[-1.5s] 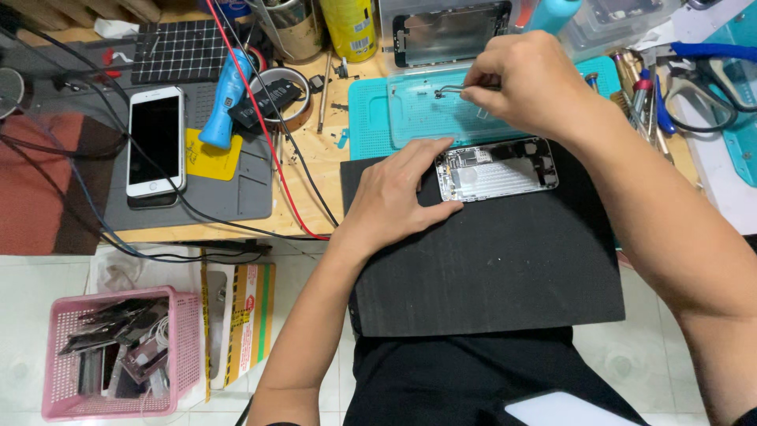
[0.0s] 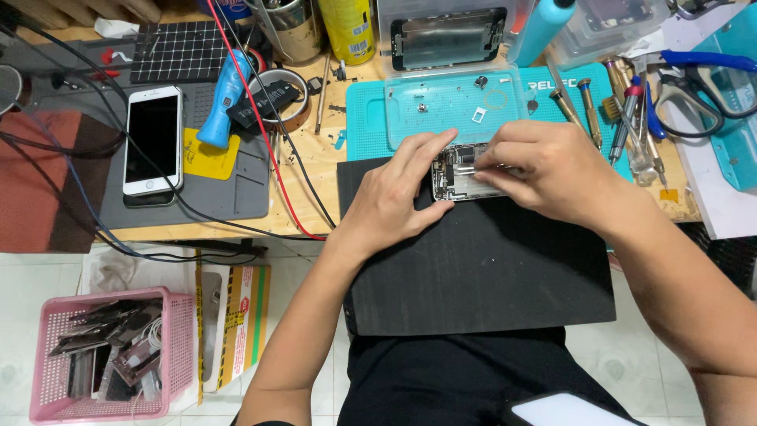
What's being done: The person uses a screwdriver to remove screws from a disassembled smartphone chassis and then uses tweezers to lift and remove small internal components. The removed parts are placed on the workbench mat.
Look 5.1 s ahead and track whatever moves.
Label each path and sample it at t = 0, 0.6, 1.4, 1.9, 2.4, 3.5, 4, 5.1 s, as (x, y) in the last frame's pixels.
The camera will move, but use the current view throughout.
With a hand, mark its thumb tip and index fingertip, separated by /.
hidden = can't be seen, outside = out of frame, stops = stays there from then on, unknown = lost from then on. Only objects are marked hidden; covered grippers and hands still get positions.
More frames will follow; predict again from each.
opened smartphone chassis: (485, 172) (491, 173) (488, 175) (478, 177) (476, 178) (482, 180) (480, 181) (500, 169)
curved metal tweezers: (475, 168) (558, 151) stops
brass precision screwdriver: (567, 110) (563, 105) (523, 109) (458, 156) (455, 163) (458, 163) (444, 164) (493, 77)
left hand: (448, 208)/(451, 132) (452, 209)/(447, 138) (449, 208)/(432, 176) (449, 212)/(440, 175) (450, 206)/(441, 176) (450, 210)/(441, 181) (447, 207)/(437, 169) (447, 209)/(435, 132)
right hand: (484, 175)/(487, 164) (562, 133)/(572, 125) (516, 123)/(533, 83) (457, 170)/(452, 125) (446, 178)/(442, 139) (448, 182)/(428, 128) (448, 185)/(426, 127) (477, 96)/(476, 61)

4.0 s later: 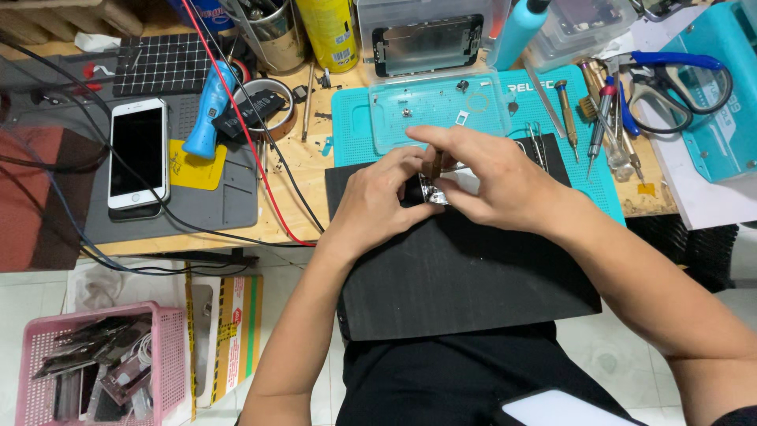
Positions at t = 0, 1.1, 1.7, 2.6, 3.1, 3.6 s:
opened smartphone chassis: (468, 179) (487, 167) (487, 167) (481, 157) (462, 145) (455, 151)
brass precision screwdriver: (433, 163) (476, 79) (430, 45) (561, 102) stops
left hand: (437, 206)/(426, 169) (437, 207)/(423, 134) (413, 173)/(401, 142) (439, 185)/(431, 119) (407, 162)/(408, 96) (403, 158)/(393, 90)
right hand: (438, 184)/(414, 128) (462, 98)/(459, 64) (422, 57)/(426, 48) (561, 119)/(572, 101) (526, 110)/(532, 98) (471, 122)/(465, 118)

